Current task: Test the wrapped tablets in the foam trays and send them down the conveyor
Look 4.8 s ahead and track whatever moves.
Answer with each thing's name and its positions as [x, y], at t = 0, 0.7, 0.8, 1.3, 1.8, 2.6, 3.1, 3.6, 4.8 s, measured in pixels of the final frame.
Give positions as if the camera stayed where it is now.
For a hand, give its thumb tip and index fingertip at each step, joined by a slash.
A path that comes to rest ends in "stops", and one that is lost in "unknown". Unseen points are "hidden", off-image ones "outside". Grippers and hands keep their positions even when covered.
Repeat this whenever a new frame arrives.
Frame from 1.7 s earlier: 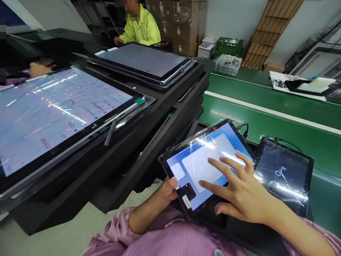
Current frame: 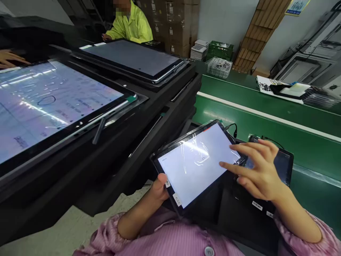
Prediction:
left hand: [158, 177]/[184, 170] [157, 176]/[185, 172] [157, 176]/[186, 172] [158, 177]/[185, 176] [158, 177]/[185, 175] [159, 175]/[187, 172] [160, 175]/[190, 164] [160, 175]/[188, 159] unknown
right hand: [237, 179]/[218, 166] [258, 206]/[230, 188] [272, 203]/[239, 187] [261, 191]/[237, 181] [254, 189]/[227, 176] [242, 174]/[227, 173] [231, 176]/[218, 154] [255, 168]/[234, 166] [282, 194]/[264, 193]

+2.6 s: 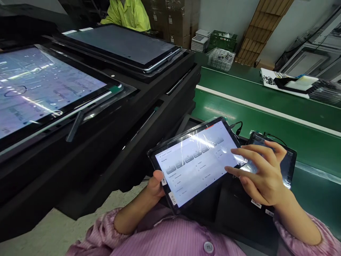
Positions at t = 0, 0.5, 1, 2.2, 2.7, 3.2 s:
left hand: [153, 174]/[184, 170] [154, 173]/[187, 162] [155, 173]/[186, 157] unknown
right hand: [241, 173]/[226, 172] [230, 175]/[216, 152] [256, 168]/[233, 165] [283, 194]/[264, 191] [318, 212]/[287, 193] [220, 176]/[214, 162]

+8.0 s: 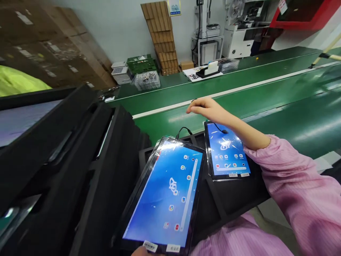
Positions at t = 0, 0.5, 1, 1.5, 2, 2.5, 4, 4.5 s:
short black cable: [217, 127] [190, 140] [200, 160] [203, 156] [213, 144] [206, 150] [207, 153] [206, 154]
right hand: [191, 108]/[187, 112] [193, 148]/[183, 146] [202, 172]/[192, 166] [204, 175]/[196, 170] [198, 179]/[193, 162] [205, 170]/[199, 157] [204, 160]/[196, 165] [204, 163]/[196, 167]

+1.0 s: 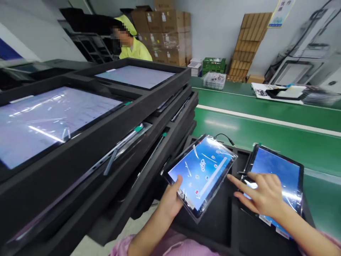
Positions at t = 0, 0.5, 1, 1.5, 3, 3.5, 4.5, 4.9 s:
short black cable: [243, 176] [247, 175] [263, 171] [255, 172] [252, 175] [250, 175] [252, 175] [252, 172]
right hand: [238, 188]/[231, 175] [240, 192]/[231, 182] [229, 191]/[229, 172] [248, 190]/[239, 172] [245, 179]/[233, 177] [244, 182]/[231, 178] [233, 198]/[228, 177] [229, 210]/[222, 183]

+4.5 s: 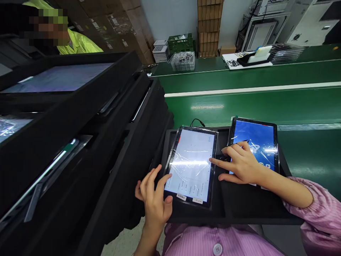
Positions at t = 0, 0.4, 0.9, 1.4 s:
left hand: [173, 198]/[173, 175] [175, 198]/[176, 175] [170, 187]/[175, 176] [171, 192]/[174, 177]
right hand: [217, 177]/[211, 159] [215, 189]/[206, 166] [217, 171]/[210, 161] [214, 182]/[205, 162]

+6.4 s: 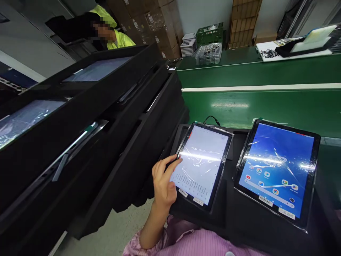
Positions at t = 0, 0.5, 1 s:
left hand: [172, 187]/[182, 160] [200, 226]/[206, 191] [164, 196]/[179, 165]

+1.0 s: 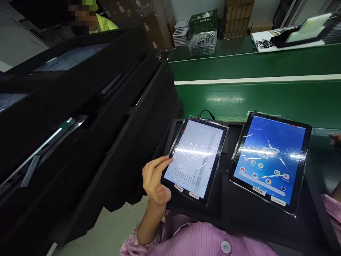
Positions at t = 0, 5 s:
left hand: [158, 194]/[173, 161] [180, 165]/[181, 147]

